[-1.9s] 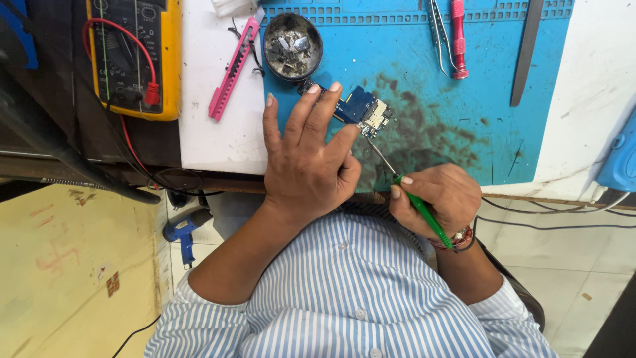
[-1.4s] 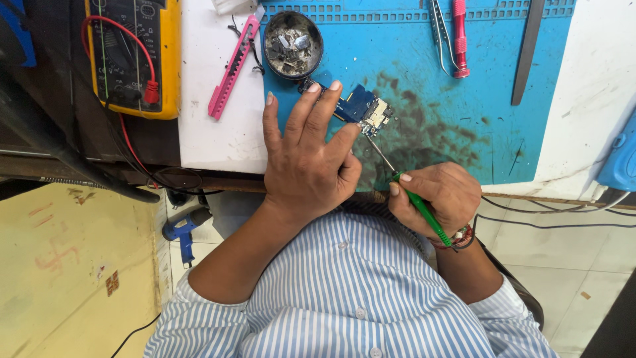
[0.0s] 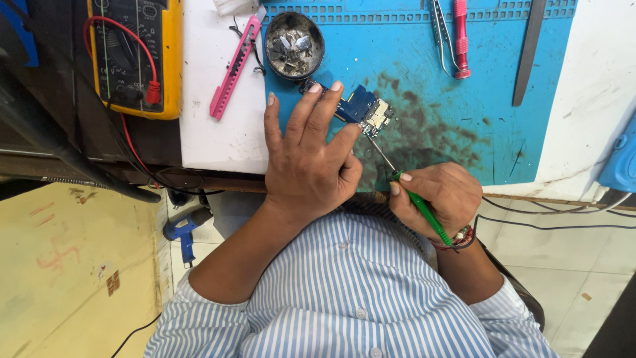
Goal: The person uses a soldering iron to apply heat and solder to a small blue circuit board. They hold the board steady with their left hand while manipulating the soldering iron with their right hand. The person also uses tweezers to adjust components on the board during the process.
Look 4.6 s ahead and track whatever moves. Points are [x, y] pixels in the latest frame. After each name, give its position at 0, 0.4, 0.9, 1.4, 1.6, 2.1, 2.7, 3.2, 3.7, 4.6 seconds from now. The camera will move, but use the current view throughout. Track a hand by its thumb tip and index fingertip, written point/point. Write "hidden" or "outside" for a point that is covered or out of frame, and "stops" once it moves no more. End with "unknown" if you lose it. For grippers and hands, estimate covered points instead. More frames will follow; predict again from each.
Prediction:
green soldering iron: [409, 193] [410, 194] [433, 185] [418, 192] [418, 191] [417, 189] [416, 189] [414, 191] [415, 192] [427, 181]
small blue circuit board: [359, 106] [359, 107] [359, 107] [362, 107] [362, 107] [362, 106] [361, 106] [361, 106] [362, 106] [354, 94]
left hand: [348, 149]/[351, 132] [348, 148]/[351, 132] [347, 148]/[351, 132] [349, 149]/[353, 131] [349, 149]/[352, 133] [348, 148]/[352, 132] [347, 148]/[352, 132] [348, 149]/[351, 132] [348, 149]/[351, 133] [357, 125]/[347, 95]
right hand: [395, 181]/[408, 181] [397, 181]/[409, 180] [416, 175]/[428, 171] [400, 177]/[416, 177] [401, 175]/[416, 176] [401, 176]/[414, 177] [399, 175]/[413, 176] [399, 177]/[412, 178] [398, 176]/[412, 177] [416, 169]/[427, 164]

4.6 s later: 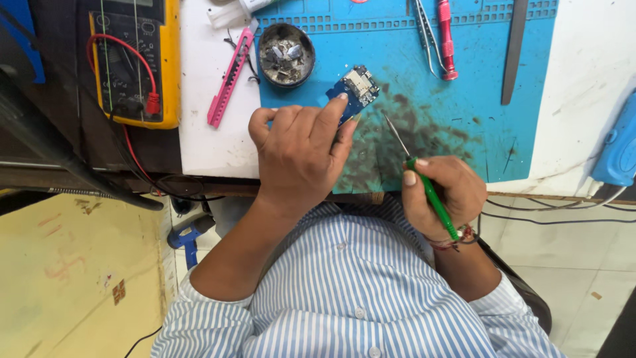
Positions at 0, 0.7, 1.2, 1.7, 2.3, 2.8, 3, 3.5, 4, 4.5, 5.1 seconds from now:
green soldering iron: [423, 180] [417, 174] [414, 173] [414, 171] stops
left hand: [354, 126]/[343, 97] [360, 131]/[357, 106] stops
right hand: [412, 169]/[423, 164] [403, 163]/[415, 159] [402, 162]/[413, 157] [401, 160]/[412, 156] stops

